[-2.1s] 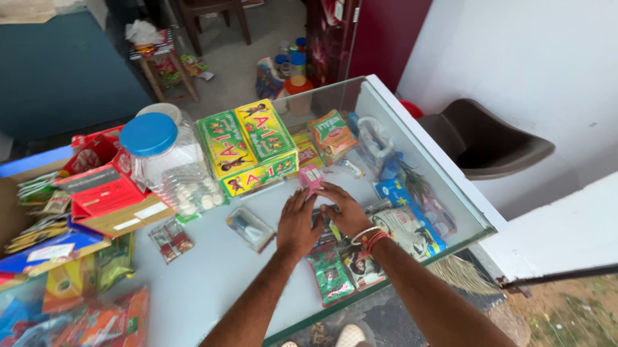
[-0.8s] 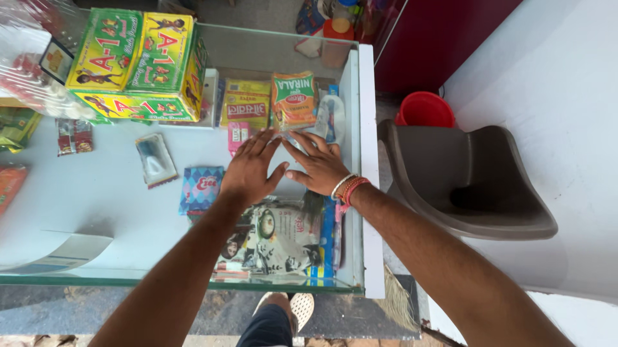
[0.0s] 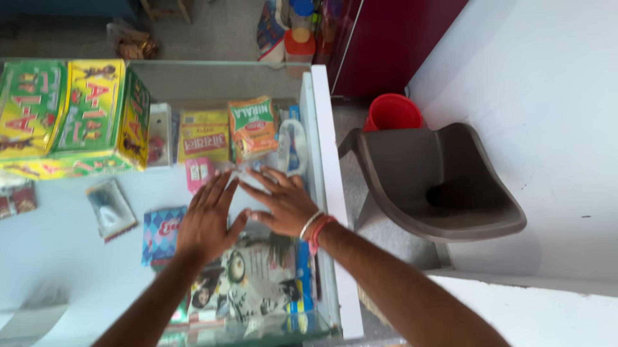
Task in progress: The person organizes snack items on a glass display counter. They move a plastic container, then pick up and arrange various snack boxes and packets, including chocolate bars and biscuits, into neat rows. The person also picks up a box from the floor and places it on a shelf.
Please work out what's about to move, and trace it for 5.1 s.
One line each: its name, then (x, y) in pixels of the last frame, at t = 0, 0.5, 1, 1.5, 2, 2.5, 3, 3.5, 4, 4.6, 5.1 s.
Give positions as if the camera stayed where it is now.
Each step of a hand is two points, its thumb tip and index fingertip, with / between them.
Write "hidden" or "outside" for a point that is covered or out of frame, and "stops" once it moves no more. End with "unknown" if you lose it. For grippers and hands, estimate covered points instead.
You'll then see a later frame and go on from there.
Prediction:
folded blue and white newspaper: hidden hidden hidden (299, 168) (299, 168) (299, 168) (299, 168) (299, 168) (299, 168) (286, 135) (283, 139)
small metal lock with keys: hidden hidden hidden hidden hidden hidden hidden (290, 142) (290, 142) (282, 141) (273, 142)
left hand: (246, 212)/(234, 179) (242, 219)/(230, 184) (245, 217)/(231, 183) (248, 226)/(231, 197) (255, 152)/(240, 133) (316, 100)/(313, 95) (316, 128)/(307, 125) (295, 145)/(285, 145) (291, 147)/(282, 149) (285, 147)/(281, 147) (275, 148)/(272, 147)
right hand: (253, 221)/(241, 187) (253, 227)/(238, 193) (262, 226)/(246, 192) (265, 170)/(251, 135) (275, 101)/(265, 84) (315, 98)/(313, 81) (331, 119)/(327, 105) (321, 115)/(317, 109) (309, 120)/(304, 117) (309, 120)/(304, 114) (304, 117)/(296, 105)

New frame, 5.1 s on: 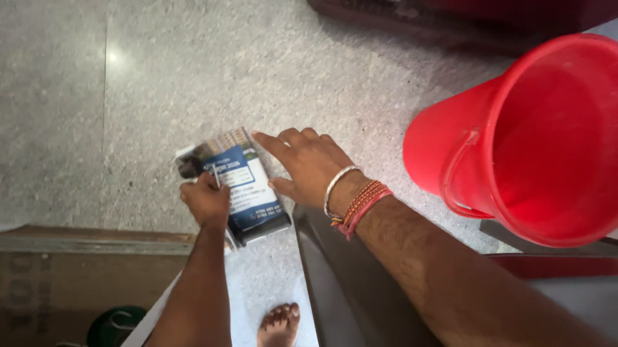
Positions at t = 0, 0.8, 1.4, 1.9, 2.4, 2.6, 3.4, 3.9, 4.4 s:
folded blue and white newspaper: (237, 183) (142, 117) hidden hidden hidden hidden hidden hidden hidden
black crank handle: (208, 183) (85, 151) hidden hidden hidden hidden hidden hidden hidden
small metal lock with keys: (215, 178) (203, 219) hidden hidden hidden hidden hidden hidden outside
left hand: (225, 186)/(217, 183) (185, 137)/(179, 142) unknown

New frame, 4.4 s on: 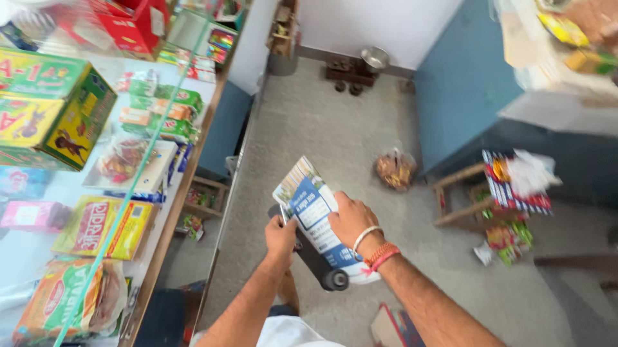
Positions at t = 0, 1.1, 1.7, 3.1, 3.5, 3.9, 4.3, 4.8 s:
folded blue and white newspaper: (318, 218) (155, 203) (30, 283) outside stops
black crank handle: (309, 254) (160, 246) (39, 326) outside outside stops
small metal lock with keys: (286, 216) (124, 256) outside outside outside outside outside outside
left hand: (294, 219)/(291, 225) (144, 253)/(145, 263) outside outside outside outside outside outside
right hand: (335, 212)/(340, 204) (156, 186)/(150, 181) outside outside outside outside outside outside

